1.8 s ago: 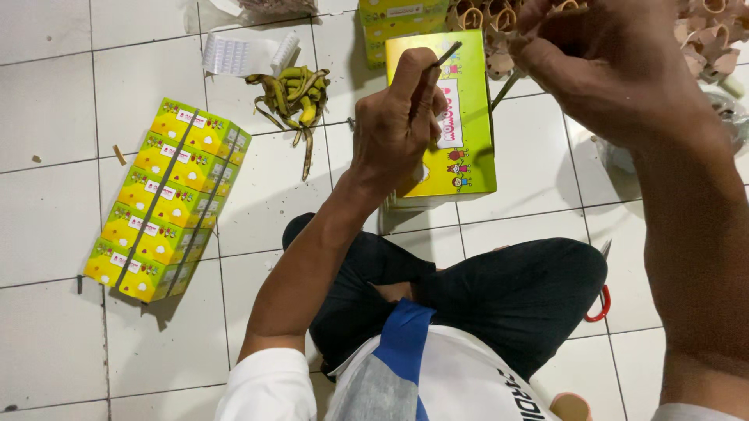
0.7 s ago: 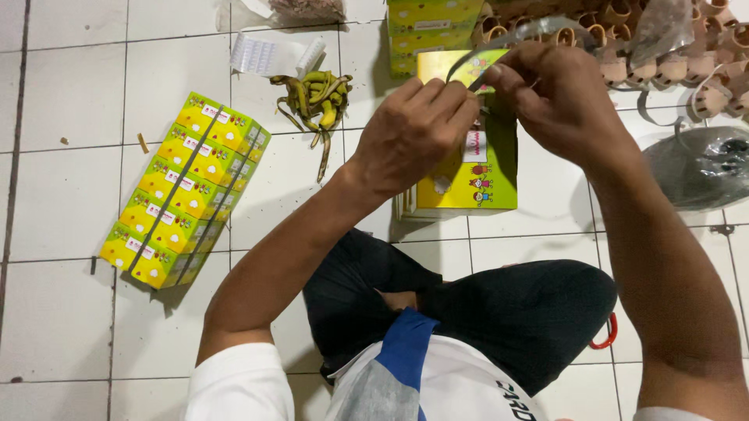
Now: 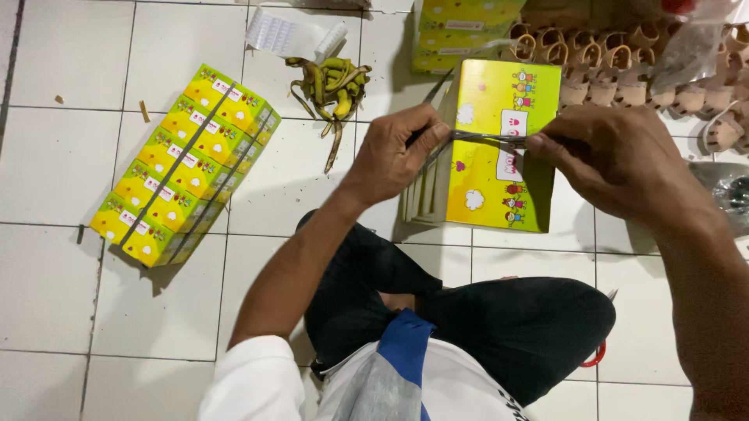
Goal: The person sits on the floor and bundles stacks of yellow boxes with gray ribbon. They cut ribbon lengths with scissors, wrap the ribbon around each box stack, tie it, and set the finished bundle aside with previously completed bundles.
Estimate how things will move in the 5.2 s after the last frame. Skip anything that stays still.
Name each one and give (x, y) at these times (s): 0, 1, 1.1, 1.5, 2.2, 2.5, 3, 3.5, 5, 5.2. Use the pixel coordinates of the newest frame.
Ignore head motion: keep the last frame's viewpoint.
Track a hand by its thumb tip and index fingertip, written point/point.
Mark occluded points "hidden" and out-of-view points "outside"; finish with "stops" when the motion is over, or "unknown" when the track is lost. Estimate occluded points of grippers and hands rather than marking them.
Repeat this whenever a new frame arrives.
stack of yellow boxes: (491, 149) (524, 163) (532, 166) (519, 157) (494, 171) (491, 181) (497, 176) (487, 166) (487, 154) (486, 150)
gray ribbon: (486, 139) (517, 146) (548, 151) (519, 150) (504, 144) (481, 164) (477, 167) (461, 113) (448, 120) (450, 120)
left hand: (448, 127)/(432, 138) (472, 138)/(476, 138) (454, 129)/(460, 130) (479, 138)/(495, 126) (478, 131)/(475, 145) (447, 146)/(452, 157) (442, 129)/(448, 133) (446, 113)/(455, 118) (428, 144)/(424, 137) (441, 146)/(437, 134)
right hand: (538, 147)/(539, 150) (573, 133)/(566, 150) (594, 133)/(586, 150) (566, 145)/(568, 167) (513, 189)/(530, 195) (510, 196)/(531, 202) (536, 210)/(520, 167) (468, 147)/(468, 151) (457, 135)/(449, 120) (456, 145)/(449, 129)

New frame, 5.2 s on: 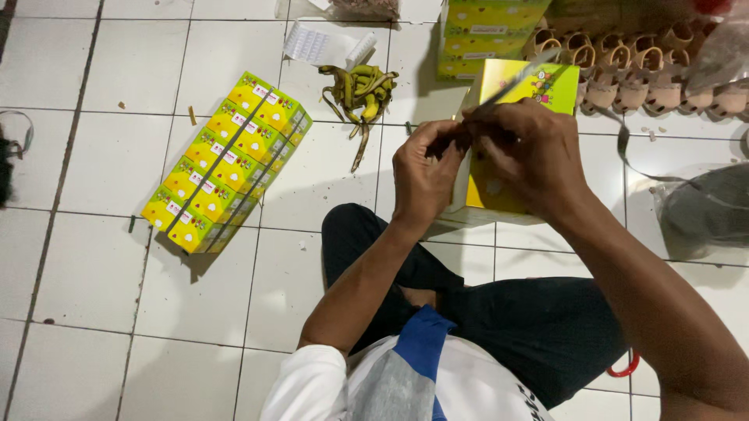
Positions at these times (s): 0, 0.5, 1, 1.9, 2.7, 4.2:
stack of yellow boxes: (509, 143) (509, 145) (514, 146) (510, 150) (509, 164) (481, 192)
gray ribbon: (474, 115) (464, 116) (481, 134) (482, 134) (494, 155) (474, 185)
left hand: (465, 139)/(461, 129) (464, 123)/(473, 122) (457, 128)/(462, 136) (443, 92)/(456, 93) (441, 175)/(445, 158) (417, 196)/(424, 185)
right hand: (480, 138)/(473, 123) (495, 135)/(485, 116) (524, 138)/(534, 136) (505, 133)/(502, 149) (554, 177)/(555, 157) (513, 228)/(516, 217)

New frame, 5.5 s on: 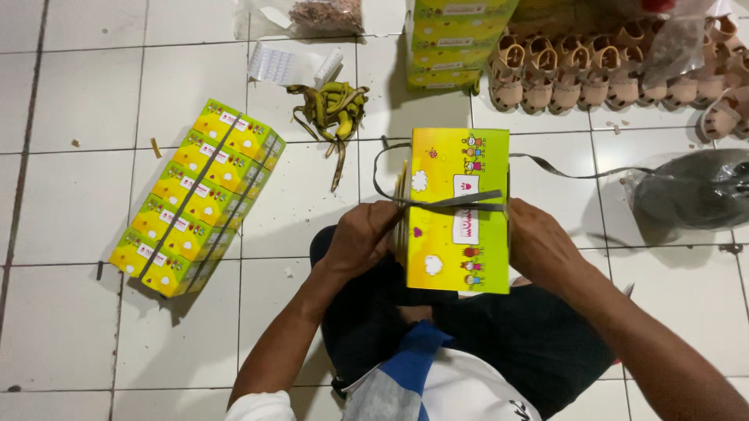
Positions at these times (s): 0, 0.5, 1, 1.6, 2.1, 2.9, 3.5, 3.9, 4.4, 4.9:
stack of yellow boxes: (454, 210) (454, 207) (451, 199) (430, 188) (446, 192) (431, 180) (436, 171) (472, 219) (421, 229) (370, 227)
gray ribbon: (445, 206) (448, 207) (447, 200) (426, 181) (442, 187) (430, 176) (462, 167) (503, 232) (457, 195) (377, 247)
left hand: (387, 223)/(397, 209) (386, 238)/(384, 238) (383, 237)/(382, 238) (375, 202)/(379, 192) (379, 214)/(385, 204) (366, 217)/(372, 204) (444, 147)/(441, 86) (515, 194)/(550, 135) (436, 273)/(456, 214) (325, 271)/(325, 250)
right hand: (493, 240)/(494, 219) (493, 219)/(485, 201) (477, 205)/(472, 195) (471, 214)/(468, 193) (484, 219)/(483, 208) (466, 204)/(460, 189) (466, 206)/(471, 199) (550, 179)/(547, 175) (492, 159)/(508, 182) (438, 174)/(443, 189)

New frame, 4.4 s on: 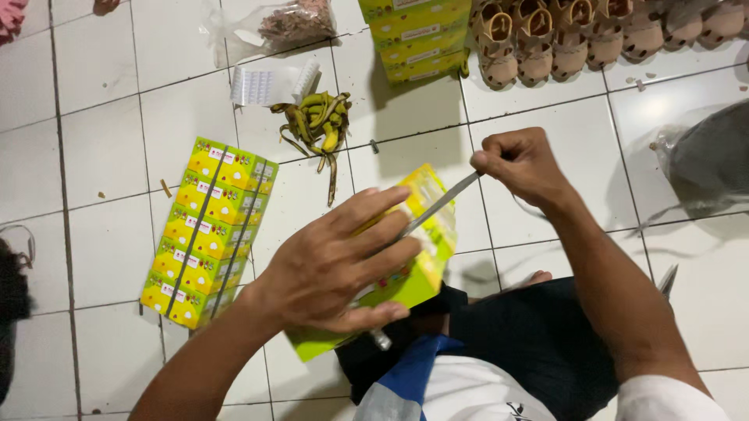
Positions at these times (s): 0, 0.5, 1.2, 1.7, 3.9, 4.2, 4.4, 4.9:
stack of yellow boxes: (380, 263) (349, 251) (282, 230) (369, 219) (501, 156) (499, 179) (499, 179) (498, 153)
gray ribbon: (445, 199) (388, 250) (307, 247) (334, 240) hidden (487, 232) (498, 173) (483, 158)
left hand: (402, 309)/(413, 245) (298, 312)/(291, 293) (203, 230)/(192, 213) (295, 174)/(298, 170) (437, 142)/(400, 97) (542, 120)/(515, 67) (442, 124)/(427, 139) (408, 141)/(400, 158)
right hand: (476, 155)/(499, 176) (440, 164)/(449, 179) (402, 207)/(399, 203) (449, 203)/(448, 206) unknown

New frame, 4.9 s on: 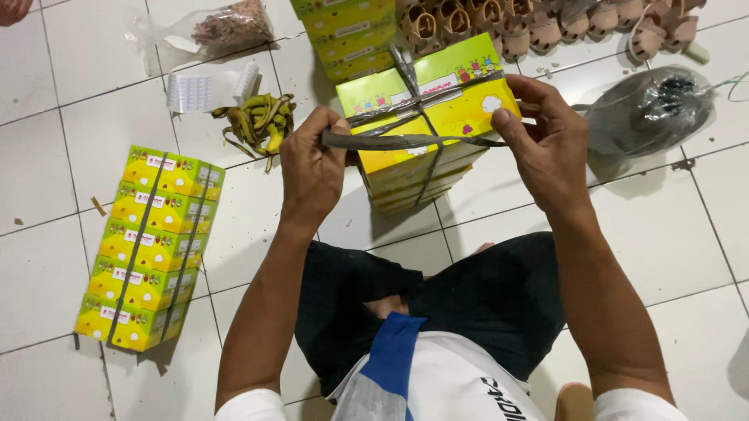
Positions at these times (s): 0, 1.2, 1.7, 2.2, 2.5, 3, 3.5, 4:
stack of yellow boxes: (426, 123) (424, 131) (424, 131) (431, 129) (427, 132) (420, 150) stops
gray ribbon: (415, 131) (404, 131) (398, 131) (417, 111) (403, 118) (385, 139) (390, 129) (395, 147)
red and yellow scissors: hidden (472, 231) (423, 229) (518, 152) (498, 180) (481, 189) stops
left hand: (346, 120)/(340, 138) (349, 174)/(352, 169) (341, 170)/(350, 182) (384, 131)/(376, 134) (366, 118)/(360, 113) (373, 142)/(365, 128) (375, 137)/(363, 114) (376, 132)/(366, 114)
right hand: (511, 109)/(518, 81) (489, 234)/(473, 260) (415, 252)/(408, 244) (506, 149)/(514, 172) (489, 183)/(507, 181) (402, 142)/(410, 125) (418, 131)/(417, 120) (420, 156)/(429, 147)

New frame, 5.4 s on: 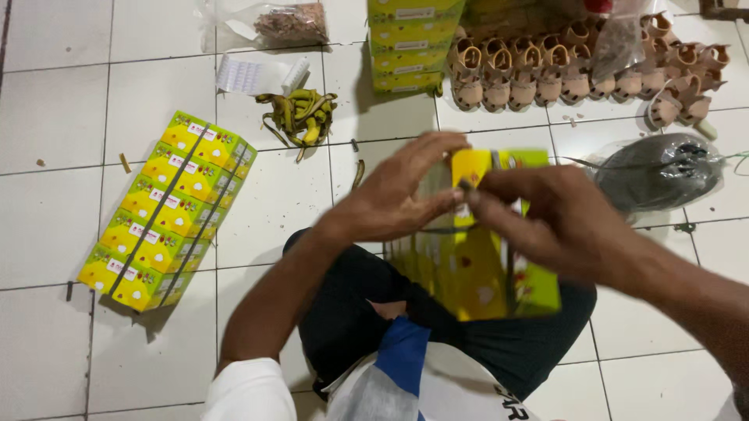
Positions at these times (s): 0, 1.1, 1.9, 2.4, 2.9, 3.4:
stack of yellow boxes: (480, 234) (467, 122) (466, 126) stops
gray ribbon: (474, 205) (494, 113) (485, 95) (486, 106) (488, 103) (478, 92)
left hand: (469, 204)/(477, 151) (465, 117)/(477, 102) (473, 107)/(469, 100) (469, 104)/(469, 101) (471, 106)/(468, 101) (469, 115)/(476, 103)
right hand: (474, 215)/(476, 223) (518, 106)/(528, 130) (492, 76)/(488, 65) (501, 116)/(491, 92) (502, 111)/(497, 96) (490, 100)/(483, 96)

